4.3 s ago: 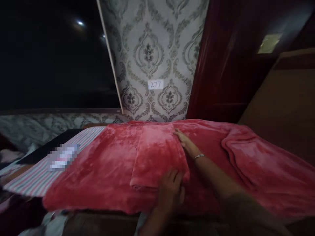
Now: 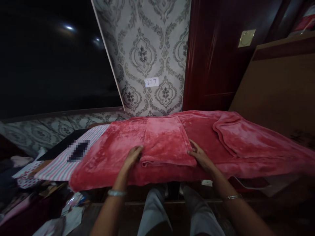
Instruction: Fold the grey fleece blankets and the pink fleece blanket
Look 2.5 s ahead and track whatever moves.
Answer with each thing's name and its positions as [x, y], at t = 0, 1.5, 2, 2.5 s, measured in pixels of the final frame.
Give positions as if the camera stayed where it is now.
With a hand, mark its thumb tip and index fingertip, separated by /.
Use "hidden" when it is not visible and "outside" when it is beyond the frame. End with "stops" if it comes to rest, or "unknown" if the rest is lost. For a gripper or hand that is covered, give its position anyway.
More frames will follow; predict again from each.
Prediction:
pink fleece blanket: [197, 141] [190, 141] [189, 145] [189, 146]
right hand: [187, 150]/[186, 139] [176, 123]/[178, 117] [174, 119]/[177, 115] [175, 120]/[178, 116]

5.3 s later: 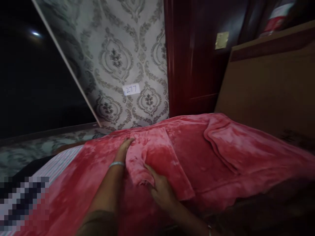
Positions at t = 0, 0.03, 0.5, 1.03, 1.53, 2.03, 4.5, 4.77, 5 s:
pink fleece blanket: [180, 157] [180, 157] [162, 153] [163, 171] [165, 162] [162, 162] [161, 164] [161, 166] [160, 162]

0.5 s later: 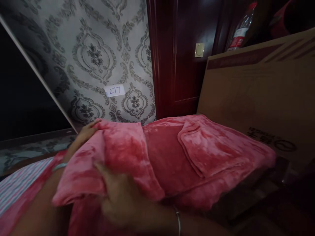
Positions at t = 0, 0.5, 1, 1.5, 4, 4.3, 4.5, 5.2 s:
pink fleece blanket: [150, 157] [151, 178] [153, 167] [150, 169] [149, 171] [149, 173] [148, 169] [150, 168]
left hand: [101, 129]/[100, 124] [100, 157]/[98, 151] [127, 159]/[124, 153] [134, 158]/[133, 150] unknown

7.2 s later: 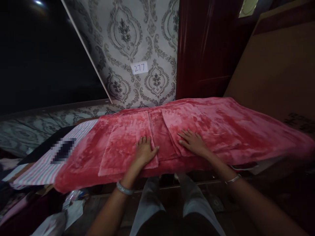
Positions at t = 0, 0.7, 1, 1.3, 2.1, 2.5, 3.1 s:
pink fleece blanket: [162, 136] [161, 134] [161, 135] [159, 136] [160, 143] stops
left hand: [156, 147]/[150, 138] [147, 141]/[150, 139] [152, 145]/[152, 143] [146, 133]/[145, 129] [147, 119]/[145, 117] [147, 115]/[147, 115] [148, 114]/[148, 113]
right hand: [179, 140]/[177, 133] [174, 137]/[170, 130] [173, 146]/[168, 137] [168, 134]/[167, 129] [164, 136]/[164, 127] stops

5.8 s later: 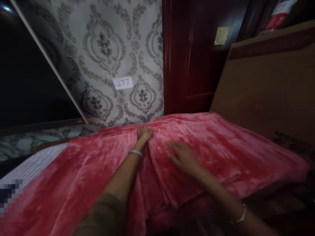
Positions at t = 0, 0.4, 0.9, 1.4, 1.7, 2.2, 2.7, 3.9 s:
pink fleece blanket: [148, 170] [151, 167] [146, 166] [148, 162] [147, 163] [148, 167] [150, 174] [150, 174]
left hand: [155, 129]/[149, 125] [165, 140]/[160, 133] [165, 187]/[176, 184] [168, 187]/[177, 186] [165, 186]/[171, 188] [162, 194]/[171, 192] [169, 160]/[171, 152] [136, 152]/[134, 142]
right hand: [168, 154]/[165, 144] [187, 155]/[187, 145] [186, 155]/[187, 144] [196, 150]/[195, 144] [200, 154]/[197, 145] [186, 160]/[183, 148] [169, 178]/[165, 163] [169, 178]/[165, 162]

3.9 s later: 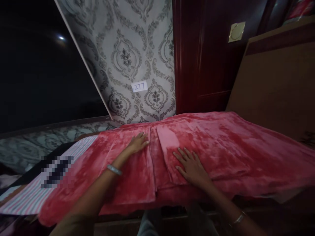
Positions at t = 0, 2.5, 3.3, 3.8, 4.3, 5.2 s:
pink fleece blanket: [160, 161] [173, 152] [199, 149] [196, 156] [190, 149] [158, 133]
left hand: [149, 143]/[148, 135] [164, 106]/[162, 101] unknown
right hand: [177, 165]/[173, 153] [178, 151]/[183, 138] [224, 161]/[223, 147] [233, 165]/[232, 155] [231, 164]/[229, 159] [212, 103]/[211, 100]

